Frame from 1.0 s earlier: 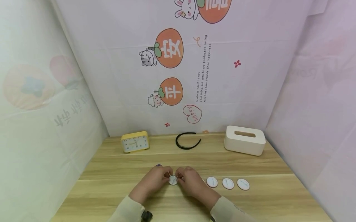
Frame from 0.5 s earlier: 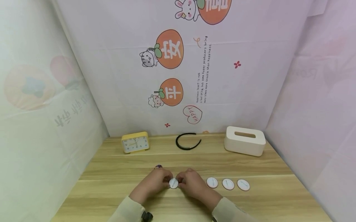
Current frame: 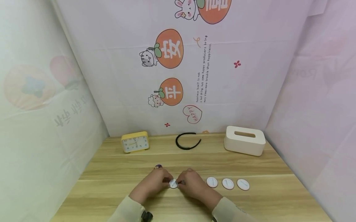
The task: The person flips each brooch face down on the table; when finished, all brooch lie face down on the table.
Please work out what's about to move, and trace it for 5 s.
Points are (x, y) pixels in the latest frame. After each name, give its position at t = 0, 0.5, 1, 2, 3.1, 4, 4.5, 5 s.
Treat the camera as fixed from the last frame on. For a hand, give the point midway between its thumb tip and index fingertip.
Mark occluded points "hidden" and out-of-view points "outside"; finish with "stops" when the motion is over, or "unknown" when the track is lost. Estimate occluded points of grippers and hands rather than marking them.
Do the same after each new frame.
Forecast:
round red brooch with a yellow star and white back: hidden (150, 185) (149, 183) (159, 183) (161, 178) (160, 183) stops
left hand: (176, 184) (163, 174) (150, 183) (162, 185) (162, 178) (163, 183) (162, 183) (160, 167)
right hand: (180, 185) (180, 185) (180, 185) (166, 184) (167, 178) (167, 183) stops

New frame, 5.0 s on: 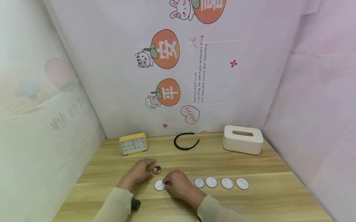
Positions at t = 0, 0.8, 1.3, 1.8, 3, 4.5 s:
small round purple and orange picture brooch with white back: (157, 170) (156, 170) (146, 179) (146, 183) stops
left hand: (159, 168) (161, 171) (151, 179) (150, 183) stops
right hand: (167, 185) (167, 185) (167, 185) (163, 184) (152, 186) (153, 185)

